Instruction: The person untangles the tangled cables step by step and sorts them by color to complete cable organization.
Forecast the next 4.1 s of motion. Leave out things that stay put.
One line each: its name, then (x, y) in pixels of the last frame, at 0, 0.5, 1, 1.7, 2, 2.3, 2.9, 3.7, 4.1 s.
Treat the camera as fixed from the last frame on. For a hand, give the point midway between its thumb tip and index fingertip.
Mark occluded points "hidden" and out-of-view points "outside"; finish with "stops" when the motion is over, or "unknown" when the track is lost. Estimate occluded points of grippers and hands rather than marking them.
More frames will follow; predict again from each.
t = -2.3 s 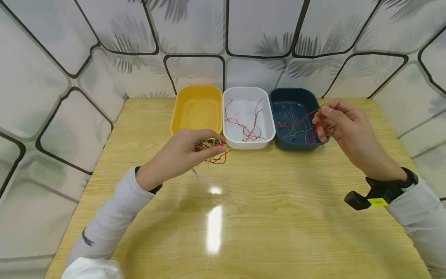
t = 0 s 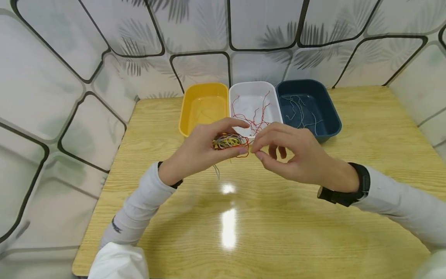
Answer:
tangled bundle of colored cables: (229, 142) (239, 150) (238, 151) (229, 146) (228, 145) (226, 144) (229, 146) (237, 135) (222, 132)
thin white cable: hidden hidden (248, 146) (272, 121) (281, 119) (293, 112) (300, 115) (309, 101) (331, 57)
thin yellow cable: hidden hidden hidden hidden hidden hidden hidden (256, 128) (239, 123)
left hand: (247, 141) (252, 141) (249, 158) (242, 149) (241, 148) (239, 149) (241, 149) (241, 140) (234, 135)
right hand: (256, 152) (239, 153) (252, 145) (282, 115) (296, 104) (316, 94) (339, 89) (375, 59) (417, 39)

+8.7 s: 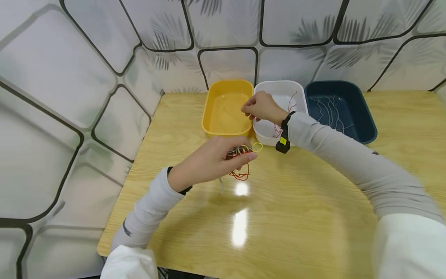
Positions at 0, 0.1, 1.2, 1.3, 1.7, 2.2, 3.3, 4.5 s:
tangled bundle of colored cables: (239, 155) (238, 155) (254, 137) (253, 139) (247, 137) (244, 141) (243, 154) (257, 142)
thin yellow cable: (257, 147) (256, 148) (282, 125) (290, 124) (315, 124) (344, 109) (236, 112) hidden
left hand: (251, 157) (249, 159) (267, 143) (266, 143) (263, 140) (254, 145) (256, 160) (269, 146)
right hand: (242, 110) (240, 114) (291, 124) (299, 120) (341, 104) (377, 88) (241, 103) (274, 134)

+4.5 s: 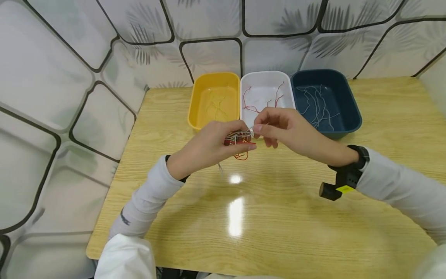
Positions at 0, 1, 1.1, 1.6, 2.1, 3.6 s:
tangled bundle of colored cables: (238, 140) (233, 143) (232, 142) (229, 144) (230, 145) hidden
thin white cable: (250, 133) (268, 124) (268, 124) (269, 124) (276, 124) hidden
left hand: (251, 144) (247, 143) (246, 143) (242, 144) (243, 146) unknown
right hand: (256, 131) (286, 116) (288, 115) (295, 116) (303, 112) unknown

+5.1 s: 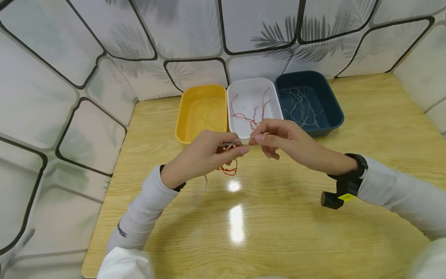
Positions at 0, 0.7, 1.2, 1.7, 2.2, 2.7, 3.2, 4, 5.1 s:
tangled bundle of colored cables: (228, 152) (225, 158) (217, 150) (215, 150) (222, 151) (230, 143) (236, 143) (225, 145) (219, 150)
thin white cable: (243, 139) (257, 138) (269, 129) (307, 81) (306, 99) hidden hidden hidden hidden
thin white cable: hidden hidden hidden hidden hidden hidden (242, 137) (255, 126) (302, 94)
left hand: (242, 154) (237, 158) (229, 150) (227, 149) (236, 150) (245, 146) (251, 146) (242, 146) (230, 146)
right hand: (257, 140) (276, 123) (286, 116) (319, 85) (319, 98) (289, 107) (249, 138) (269, 122) (318, 88)

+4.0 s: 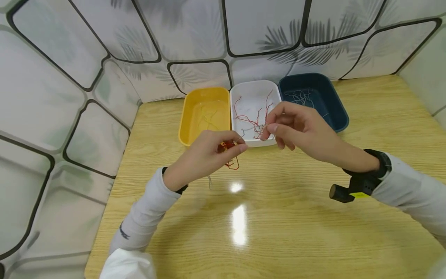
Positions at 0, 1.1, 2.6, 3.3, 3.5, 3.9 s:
tangled bundle of colored cables: (227, 149) (222, 153) (230, 148) (229, 153) (227, 152) (219, 153)
thin white cable: (258, 130) (305, 98) hidden hidden hidden hidden
thin red cable: hidden (241, 141) (255, 138) (267, 131) (264, 133) (293, 86)
thin red cable: hidden hidden hidden hidden (235, 159) (224, 160)
left hand: (245, 150) (232, 150) (248, 149) (235, 149) (236, 151) (228, 153)
right hand: (271, 127) (322, 92) (267, 137) (285, 116) (280, 116) (299, 90)

